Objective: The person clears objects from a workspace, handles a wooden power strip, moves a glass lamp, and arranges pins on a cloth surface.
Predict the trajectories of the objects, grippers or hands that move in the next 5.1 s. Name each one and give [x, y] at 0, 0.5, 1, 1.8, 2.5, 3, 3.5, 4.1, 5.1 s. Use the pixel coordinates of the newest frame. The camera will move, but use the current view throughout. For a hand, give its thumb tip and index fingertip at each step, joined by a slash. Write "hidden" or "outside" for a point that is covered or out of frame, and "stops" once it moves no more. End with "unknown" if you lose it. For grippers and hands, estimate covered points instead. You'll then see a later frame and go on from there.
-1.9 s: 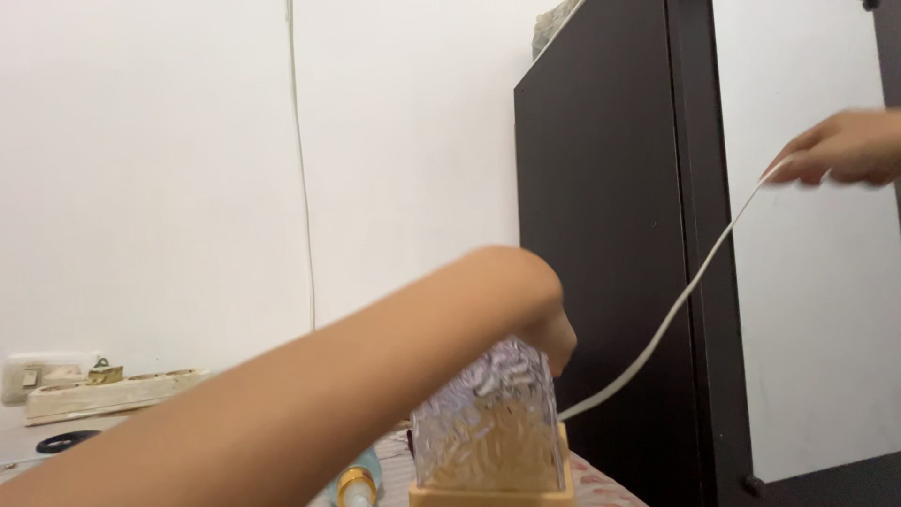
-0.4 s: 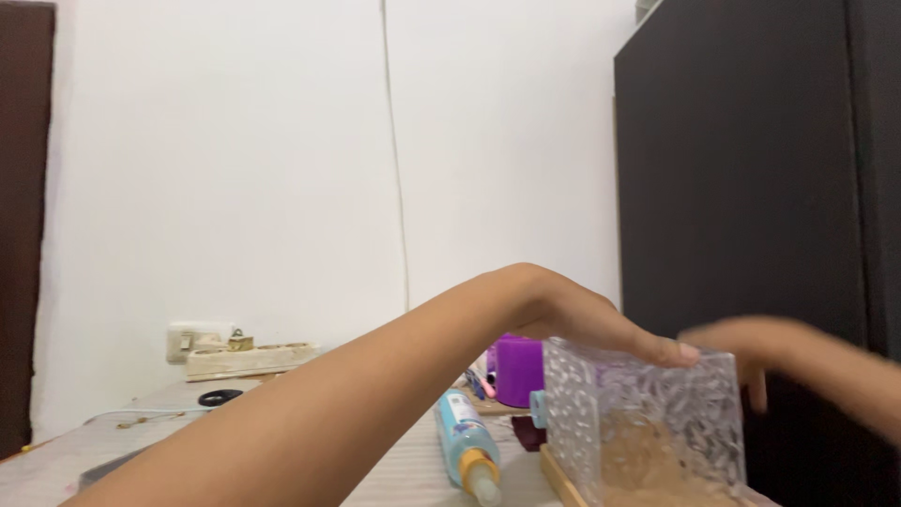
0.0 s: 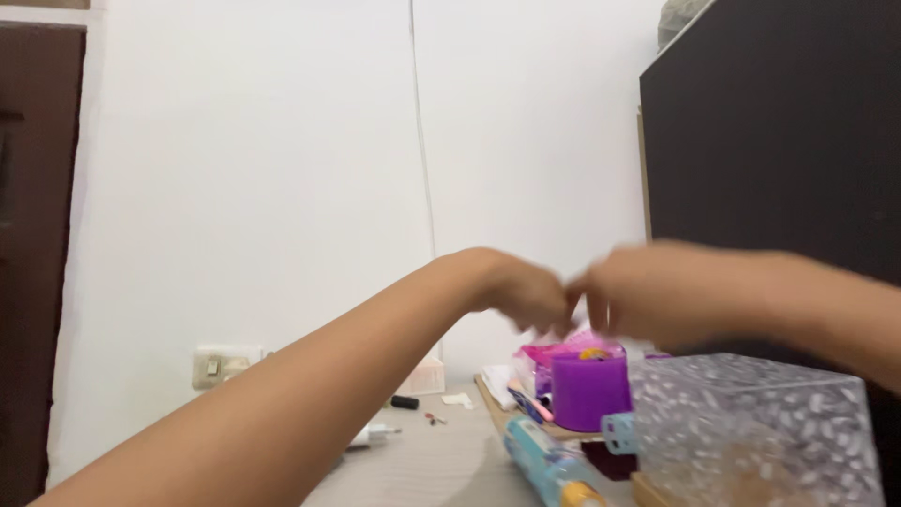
blue spray bottle with gold collar: [549, 468] [544, 424] [496, 374] [420, 315] stops
pink cardboard box: [422, 377] [422, 377] [422, 377] [422, 377] [407, 343] [370, 330] [375, 292] [352, 281] [334, 281]
left hand: [569, 335]/[559, 336] [456, 338]/[473, 323] [466, 324]/[481, 314] [377, 275]/[379, 275] [330, 287]/[339, 292] [340, 339]/[355, 282] [339, 254]/[357, 273] [334, 268]/[354, 282] [330, 262]/[356, 272]
right hand: [613, 329]/[573, 322] [537, 448]/[498, 421] [499, 328]/[525, 335] [401, 308]/[416, 284] [388, 334]/[417, 335] [374, 324]/[375, 298] [392, 264]/[392, 285] [372, 246]/[372, 263] [348, 254]/[356, 258]

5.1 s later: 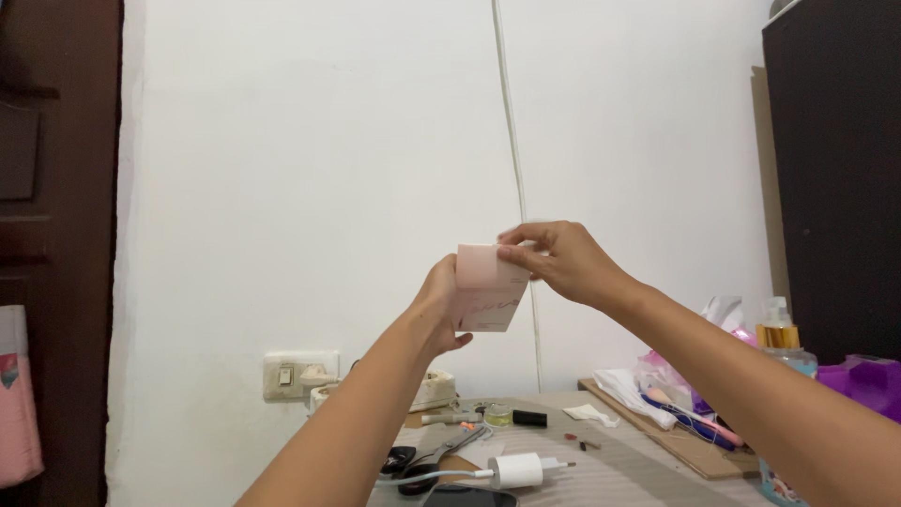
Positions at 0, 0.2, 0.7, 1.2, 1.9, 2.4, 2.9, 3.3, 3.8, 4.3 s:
pink cardboard box: [490, 287] [481, 283] [505, 263] [517, 234] [505, 238] [496, 241] [579, 307] [591, 344] [564, 330] [564, 330]
left hand: [469, 261]/[500, 274] [456, 257]/[489, 268] [470, 238]/[490, 246] [475, 196]/[501, 212] [514, 206]/[477, 220] [486, 201]/[501, 216] [518, 198]/[499, 227] [487, 200]/[480, 221] [445, 218]/[432, 239] [373, 332]/[350, 368]
right hand: [502, 249]/[500, 254] [487, 248]/[491, 248] [515, 232]/[506, 233] [531, 202]/[523, 205] [530, 217]/[521, 209] [505, 235]/[501, 197] [598, 310]/[566, 288] [624, 340]/[594, 324] [550, 265]/[529, 271] [443, 377]/[445, 367]

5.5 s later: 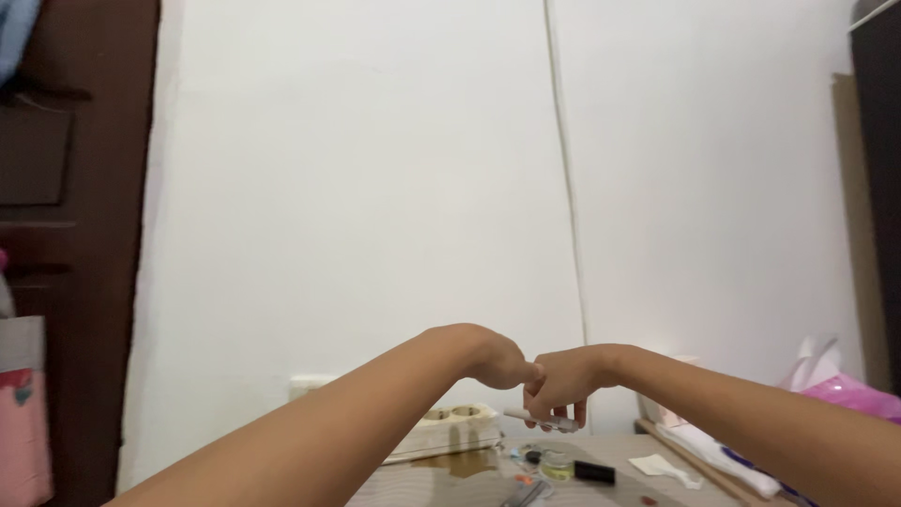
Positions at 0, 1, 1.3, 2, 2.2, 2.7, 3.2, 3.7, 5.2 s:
slim white tube with gray cap: [542, 418] [663, 394] [698, 413] hidden hidden hidden hidden hidden hidden
small glass bottle with black cap: [572, 468] [692, 424] [756, 446] [729, 428] [775, 436] [772, 446] [779, 442] [792, 434] [792, 434]
black-handled scissors: [525, 494] [525, 494] [525, 494] [525, 494] [525, 494] [525, 494] [525, 494] hidden [677, 394]
left hand: [537, 371]/[515, 376] [612, 379]/[601, 374] [652, 389]/[649, 374] [657, 389]/[640, 379] [668, 397]/[649, 391] [688, 421]/[672, 405] [654, 411]/[638, 397] [507, 403]/[496, 393] [722, 387]/[695, 378]
right hand: [539, 420]/[543, 423] [718, 416]/[690, 406] [731, 408]/[717, 402] [727, 407]/[708, 400] [749, 406]/[731, 394] [686, 422]/[677, 408] [780, 477]/[753, 452] [497, 497]/[475, 490] [694, 379]/[698, 382]

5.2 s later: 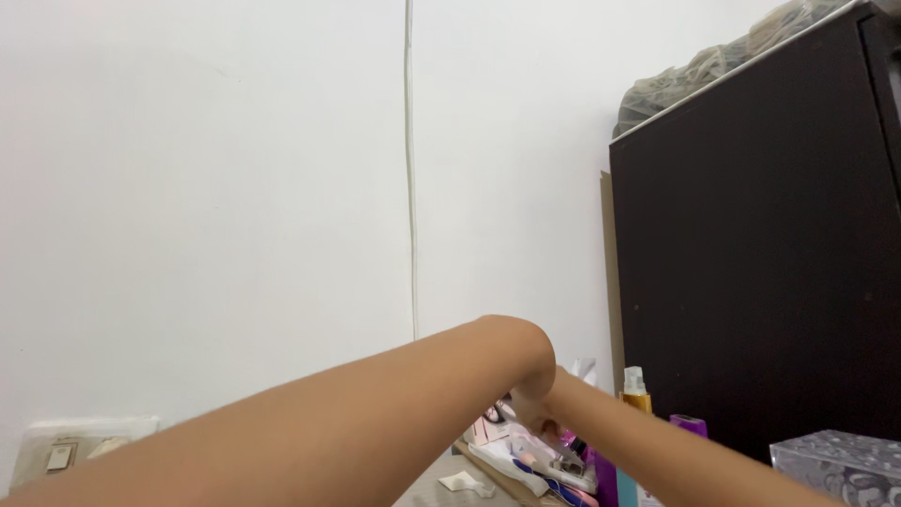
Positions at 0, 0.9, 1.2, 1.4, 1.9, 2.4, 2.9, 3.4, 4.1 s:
black-handled scissors: [507, 415] [533, 465] [546, 466] [554, 466] stops
white charger with pale blue cable: hidden hidden hidden hidden outside outside outside [518, 278] [301, 413]
left hand: [540, 407]/[521, 400] [456, 432]/[436, 428] [346, 458]/[325, 459] [316, 455]/[294, 458] [455, 411]/[436, 409] [402, 458]/[383, 444] outside/[304, 505] [109, 351]/[99, 393] outside
right hand: [520, 401]/[523, 404] [513, 451]/[511, 433] outside outside [546, 449]/[547, 439] [543, 443]/[541, 434] outside [493, 254]/[498, 256] [232, 374]/[212, 383]

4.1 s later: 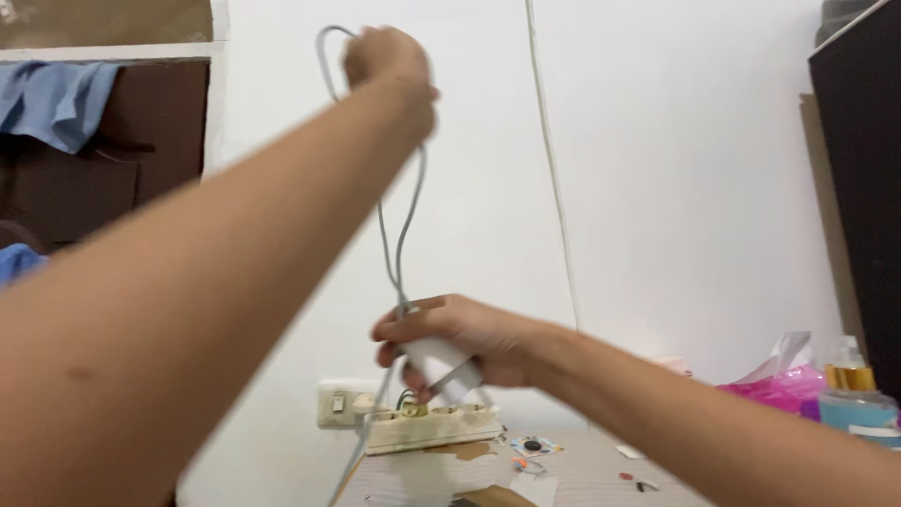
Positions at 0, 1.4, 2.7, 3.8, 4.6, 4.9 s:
white charger with pale blue cable: [441, 365] [515, 240] [551, 276] [519, 275] [513, 268] [472, 225]
white paper scrap: [629, 452] [629, 452] [668, 482] [621, 491] [619, 492] [550, 418]
left hand: [364, 35]/[390, 57] [546, 233]/[541, 249] [564, 301]/[552, 301] [531, 302]/[520, 303] [526, 292]/[516, 295] [482, 255]/[473, 255]
right hand: [385, 332]/[380, 340] [551, 198]/[542, 234] [663, 473]/[645, 458] [599, 495]/[599, 486] [593, 496]/[593, 489] [520, 422]/[522, 424]

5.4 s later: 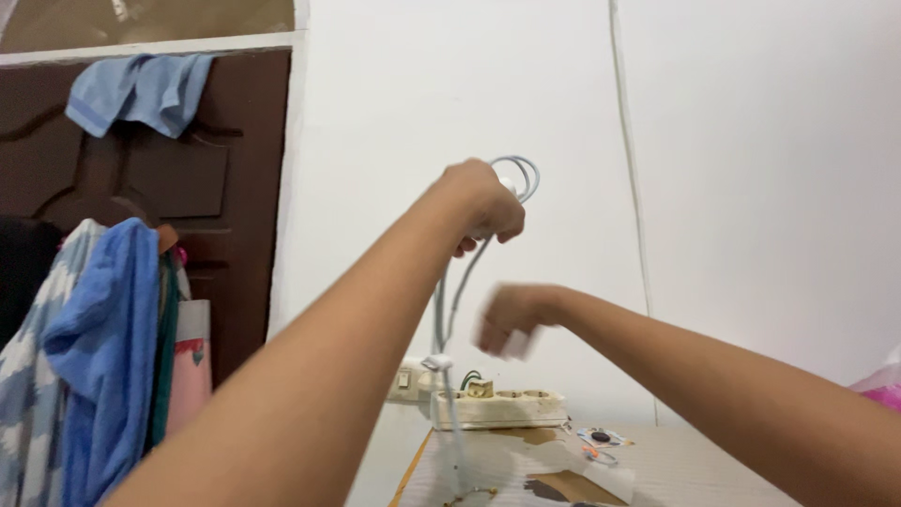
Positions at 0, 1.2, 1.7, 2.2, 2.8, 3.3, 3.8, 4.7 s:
white charger with pale blue cable: [505, 193] [531, 237] [533, 240] [608, 298] [586, 279] [537, 238] [541, 190] [627, 277]
white plastic packaging piece: hidden [587, 441] [650, 403] [622, 422] [674, 431] [559, 395] [473, 354] hidden
left hand: [502, 232]/[489, 232] [543, 266]/[530, 263] [543, 273]/[530, 269] [603, 334]/[583, 305] [582, 314]/[562, 279] [541, 271]/[520, 240] [522, 233]/[517, 205] [614, 315]/[597, 285]
right hand: [485, 344]/[481, 349] [577, 444]/[566, 436] [621, 413]/[625, 407] [600, 426]/[618, 420] [665, 410]/[631, 409] [570, 371]/[561, 377] [427, 383]/[390, 376] outside/[623, 480]

